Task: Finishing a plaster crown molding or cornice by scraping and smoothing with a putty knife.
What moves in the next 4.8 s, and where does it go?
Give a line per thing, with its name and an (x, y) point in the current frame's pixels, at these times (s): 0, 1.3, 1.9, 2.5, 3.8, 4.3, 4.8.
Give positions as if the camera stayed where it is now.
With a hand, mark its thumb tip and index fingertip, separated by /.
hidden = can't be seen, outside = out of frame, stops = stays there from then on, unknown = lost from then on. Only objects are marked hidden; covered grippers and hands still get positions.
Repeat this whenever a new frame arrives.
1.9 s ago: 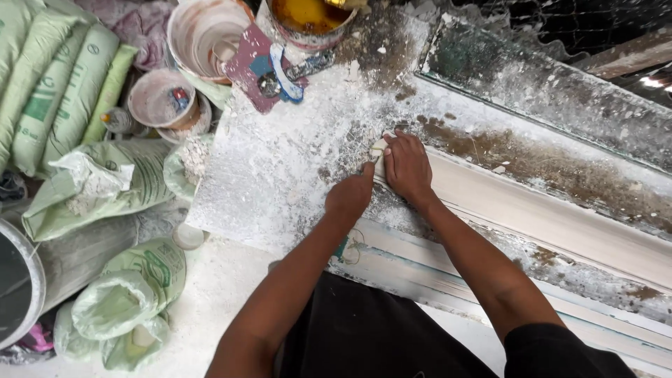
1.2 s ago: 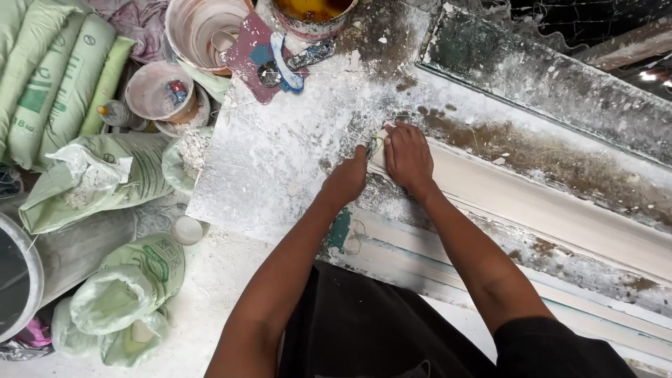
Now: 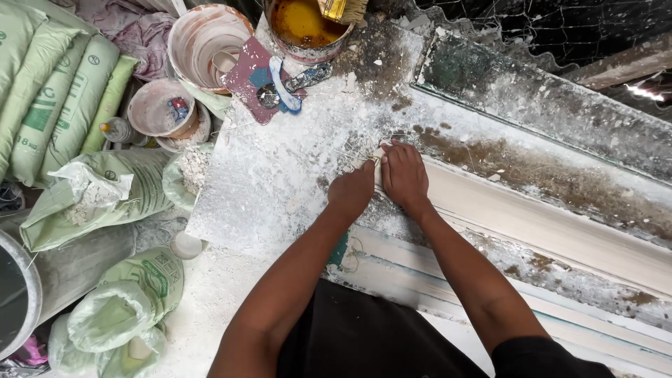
putty knife with purple and yellow handle: (373, 162) hidden (370, 170) hidden (367, 171) (370, 177) hidden
left hand: (364, 178)/(363, 173) (361, 185)/(362, 177) (359, 187)/(357, 178) (356, 190)/(358, 179) (360, 190)/(362, 177) (364, 195)/(365, 179) (370, 195)/(370, 179)
right hand: (384, 156)/(383, 146) (380, 163)/(379, 155) (384, 161)/(385, 156) (381, 168)/(383, 158) (379, 169)/(381, 165) (386, 165)/(387, 162) (385, 170)/(386, 168)

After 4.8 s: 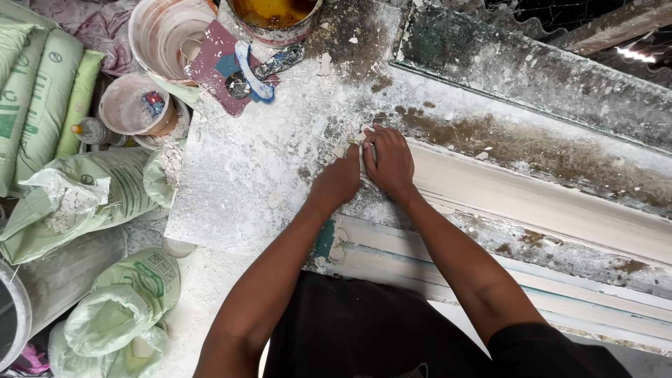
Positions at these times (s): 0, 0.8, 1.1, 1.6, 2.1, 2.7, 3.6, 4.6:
putty knife with purple and yellow handle: hidden hidden hidden (351, 148) (350, 152) (333, 169) (287, 131) (287, 131)
left hand: (352, 172)/(352, 155) (346, 171)/(346, 158) (351, 166)/(350, 160) (348, 169)/(347, 159) (345, 169)/(341, 157) (342, 153)/(340, 158) (344, 143)/(345, 132) (362, 144)/(364, 131)
right hand: (366, 144)/(367, 142) (363, 150)/(366, 140) (359, 150)/(367, 135) (358, 151)/(368, 126) (359, 151)/(366, 128) (361, 150)/(362, 128) (361, 138)/(354, 130) (370, 145)/(370, 136)

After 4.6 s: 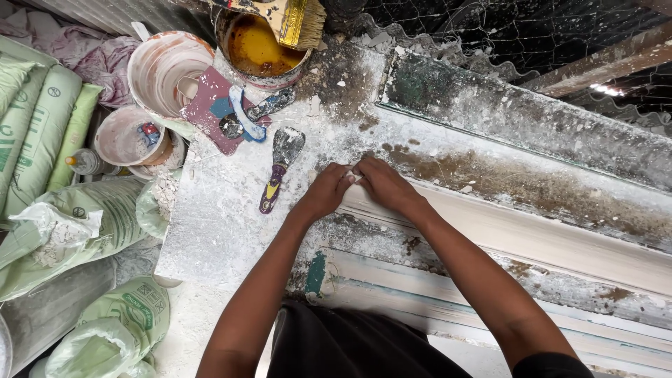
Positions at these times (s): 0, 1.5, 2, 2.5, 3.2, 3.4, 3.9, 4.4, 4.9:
putty knife with purple and yellow handle: (279, 168) (279, 168) (279, 168) (279, 168) (277, 160) (277, 170) (321, 225) (332, 215) (335, 211)
left hand: (351, 179)/(353, 167) (337, 167)/(346, 170) (343, 178)/(346, 177) (349, 168)/(343, 179) (297, 183)/(279, 164) (275, 195)/(267, 173) (313, 244)/(314, 229) (325, 235)/(323, 227) (329, 232)/(329, 228)
right hand: (358, 180)/(359, 172) (336, 195)/(353, 178) (353, 190)/(358, 188) (352, 193)/(357, 195) (350, 191)/(359, 197) (343, 191)/(346, 188) (345, 197)/(337, 184) (350, 199)/(338, 185) (349, 201)/(340, 188)

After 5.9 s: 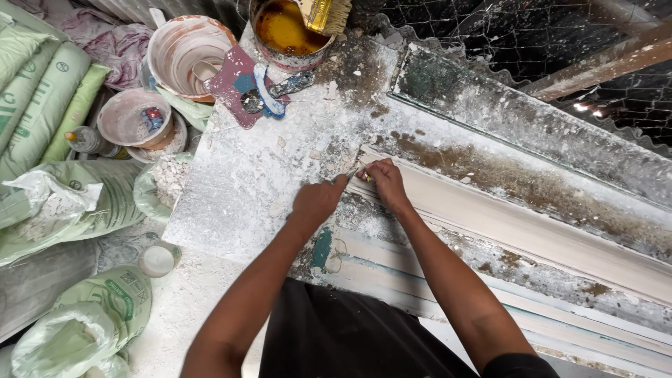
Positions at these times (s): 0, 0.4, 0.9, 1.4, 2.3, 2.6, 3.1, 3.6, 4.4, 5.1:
putty knife with purple and yellow handle: (345, 178) (343, 183) (348, 174) (338, 165) (449, 180) (376, 151) (443, 179) (393, 165) (392, 152) (457, 181)
left hand: (334, 190)/(337, 183) (330, 196)/(332, 189) (340, 187)/(340, 185) (340, 191)/(336, 182) (427, 180)/(426, 168) (357, 156)/(356, 145) (458, 191)/(453, 187) (384, 163)/(390, 158) (398, 150)/(397, 143) (452, 168)/(457, 169)
right hand: (368, 167)/(363, 178) (369, 167)/(372, 171) (365, 171)/(371, 174) (365, 188)/(365, 184) (463, 186)/(455, 172) (396, 155)/(387, 140) (449, 226)/(455, 192) (498, 252)/(511, 236) (499, 264)/(513, 245) (498, 262)/(510, 243)

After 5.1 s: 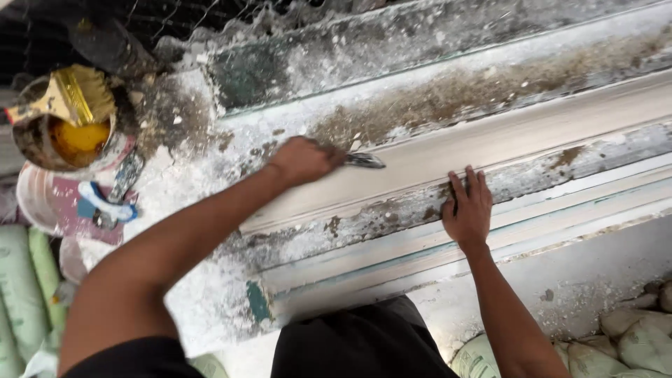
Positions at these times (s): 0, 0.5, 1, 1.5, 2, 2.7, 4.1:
putty knife with purple and yellow handle: (352, 160) (347, 158) (381, 146) (421, 138) (451, 131) (446, 142) (547, 114)
left hand: (325, 162)/(333, 156) (317, 155)/(326, 150) (356, 145)/(358, 142) (400, 140)/(398, 134) (428, 130)/(433, 122) (428, 145)/(438, 133) (525, 117)/(523, 112)
right hand: (452, 202)/(451, 176) (450, 202)/(449, 175) (452, 202)/(450, 176) (451, 201)/(453, 175) (465, 208)/(469, 179) (584, 167)/(596, 141) (584, 168)/(593, 143)

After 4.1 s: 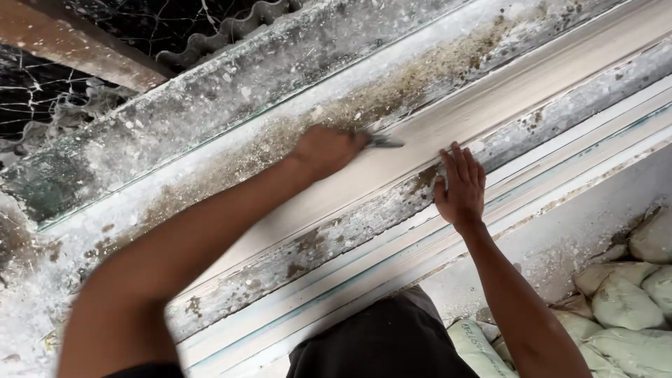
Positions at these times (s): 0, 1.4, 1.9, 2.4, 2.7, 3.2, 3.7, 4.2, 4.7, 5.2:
putty knife with purple and yellow handle: (374, 141) (417, 127) (487, 95) (482, 96) (472, 102) (503, 76) (510, 88) (576, 55) outside (652, 34)
left hand: (351, 149)/(353, 142) (382, 141)/(380, 137) (464, 108)/(458, 112) (458, 109)/(454, 102) (451, 112)/(452, 99) (481, 84)/(459, 91) (498, 97)/(489, 85) (551, 67)/(528, 75) outside/(665, 8) (644, 46)/(650, 30)
right hand: (441, 178)/(443, 151) (539, 136)/(553, 106) (544, 136)/(551, 107) (543, 137)/(550, 106) (545, 138)/(558, 106) (586, 128)/(597, 95) (656, 74)/outside (646, 82)/(671, 49) (649, 88)/(671, 54) outside

